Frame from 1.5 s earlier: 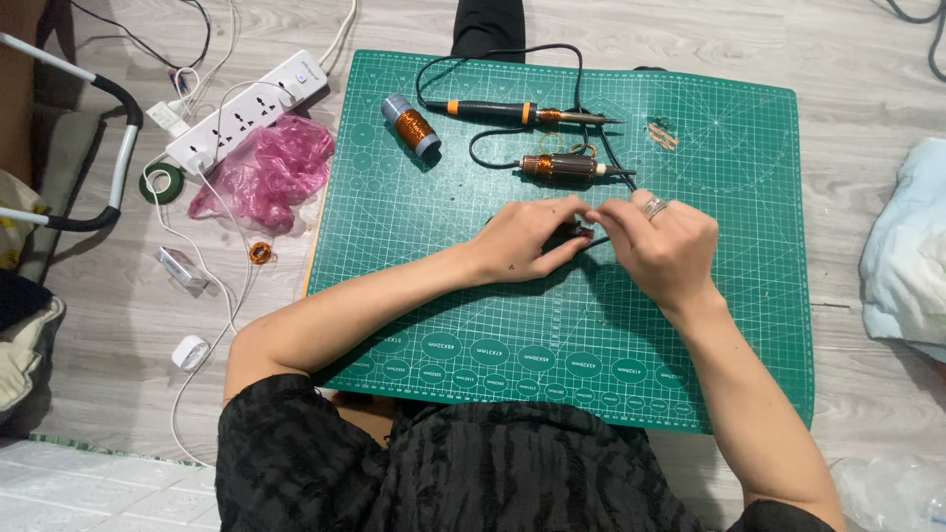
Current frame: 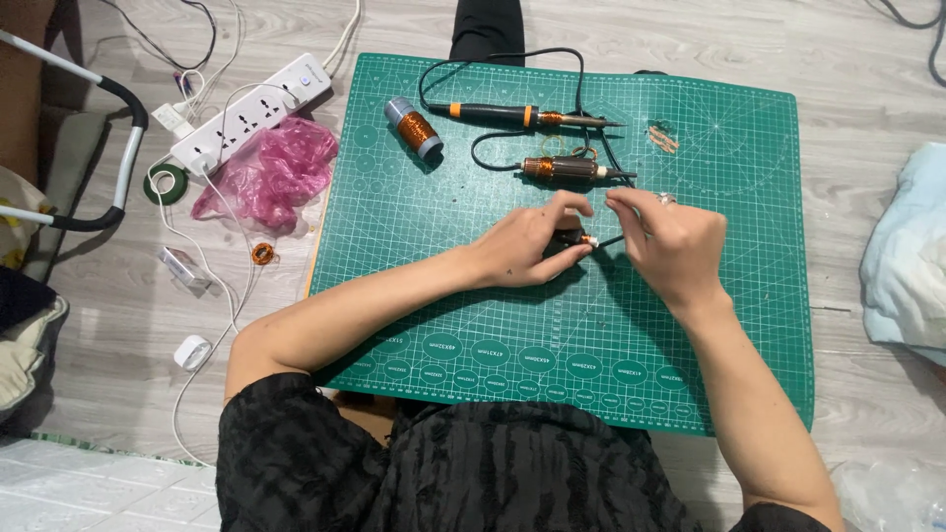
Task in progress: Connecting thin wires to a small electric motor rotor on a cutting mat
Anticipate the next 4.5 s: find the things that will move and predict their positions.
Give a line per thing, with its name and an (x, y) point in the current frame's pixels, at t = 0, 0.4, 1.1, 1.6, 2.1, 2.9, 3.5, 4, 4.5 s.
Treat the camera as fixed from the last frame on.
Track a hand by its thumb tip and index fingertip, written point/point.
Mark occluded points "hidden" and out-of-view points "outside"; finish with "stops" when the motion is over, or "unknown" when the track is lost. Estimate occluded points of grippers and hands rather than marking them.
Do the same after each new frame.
small dark motor rotor with copper winding: (571, 238) (564, 217) (555, 198) (561, 222) (562, 232) (557, 203) (556, 217) (560, 227) (557, 220)
left hand: (583, 247)/(588, 217) (578, 227)/(583, 213) (576, 205)/(576, 186) (584, 227)/(586, 213) (577, 241)/(587, 211) (584, 209)/(582, 194) (585, 222)/(582, 212) (581, 236)/(578, 228) (574, 232)/(579, 216)
right hand: (619, 196)/(615, 198) (582, 225)/(588, 229) (596, 224)/(580, 215) (594, 226)/(585, 222) (588, 220)/(584, 221) (593, 215)/(575, 211) (589, 218)/(580, 211) (594, 211)/(584, 216) (587, 219)/(585, 220)

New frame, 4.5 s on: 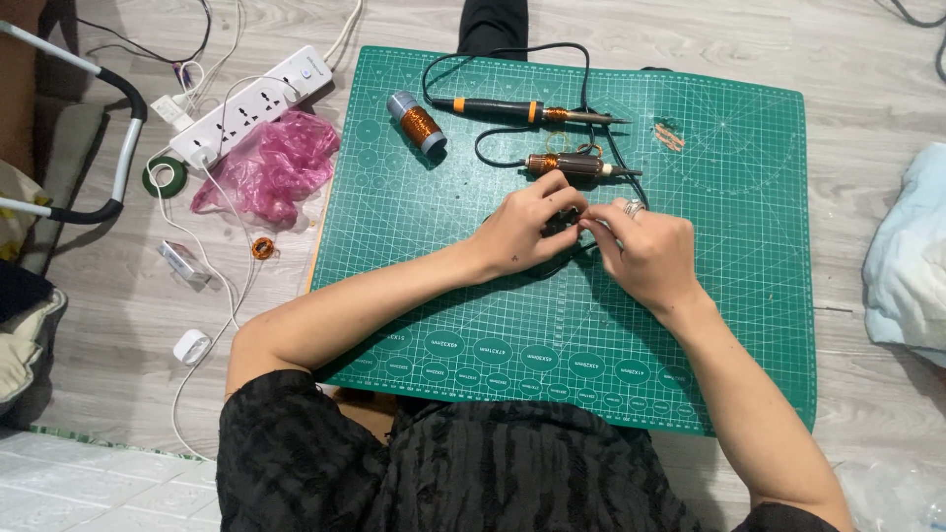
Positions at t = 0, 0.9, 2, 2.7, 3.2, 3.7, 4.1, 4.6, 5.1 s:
left hand: (579, 229)/(584, 213) (591, 216)/(593, 202) (577, 221)/(586, 205) (586, 216)/(588, 199) (584, 244)/(595, 207) (581, 205)/(588, 188) (593, 220)/(595, 206) (588, 236)/(601, 201) (584, 210)/(588, 192)

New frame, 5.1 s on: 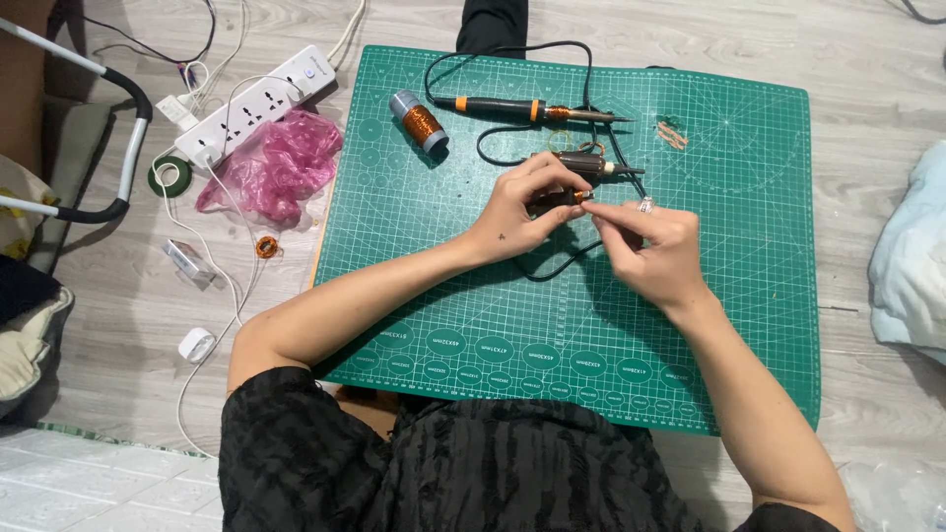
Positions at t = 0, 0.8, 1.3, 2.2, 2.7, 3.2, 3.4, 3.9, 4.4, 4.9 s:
small dark motor rotor with copper winding: (560, 198) (571, 228) (565, 206) (574, 235) (563, 207) (561, 203) (563, 205) (572, 228) (571, 225) (562, 197)
left hand: (585, 208)/(590, 189) (586, 243)/(595, 204) (586, 216)/(591, 201) (587, 250)/(596, 199) (584, 215)/(594, 200) (591, 211)/(591, 192) (591, 212)/(593, 197) (594, 239)/(599, 228) (586, 242)/(599, 185) (588, 205)/(591, 185)
right hand: (598, 213)/(584, 214) (595, 209)/(596, 212) (611, 202)/(605, 205) (602, 210)/(594, 217) (592, 218)/(583, 221) (600, 222)/(583, 213) (602, 218)/(588, 210) (604, 208)/(600, 205) (598, 208)/(595, 212) (603, 214)/(589, 215)

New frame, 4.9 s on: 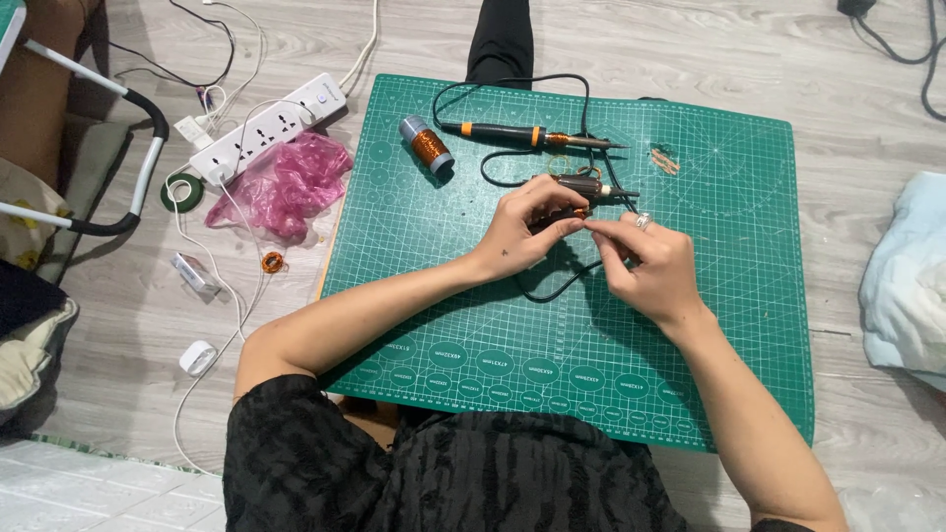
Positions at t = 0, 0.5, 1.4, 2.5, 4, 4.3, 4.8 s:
small dark motor rotor with copper winding: (562, 214) (564, 228) (562, 231) (563, 236) (562, 231) (559, 219) (556, 210)
left hand: (586, 223)/(589, 203) (589, 235)/(594, 219) (585, 240)/(593, 225) (591, 246)/(593, 227) (571, 239)/(579, 224) (577, 227)/(581, 209) (580, 218)/(582, 201)

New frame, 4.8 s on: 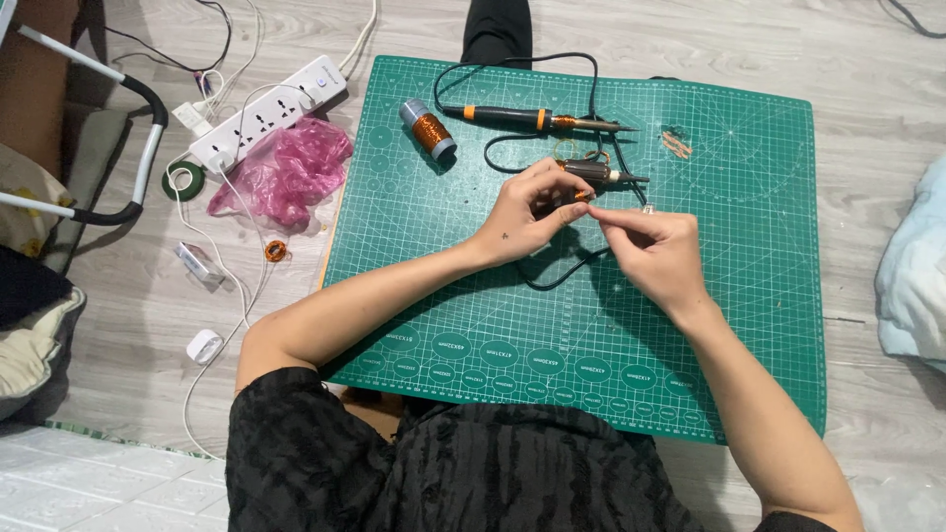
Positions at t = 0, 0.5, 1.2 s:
small dark motor rotor with copper winding: (562, 198) (567, 211) (579, 235)
left hand: (587, 206)/(590, 189) (591, 221)/(599, 206) (598, 250)/(606, 221)

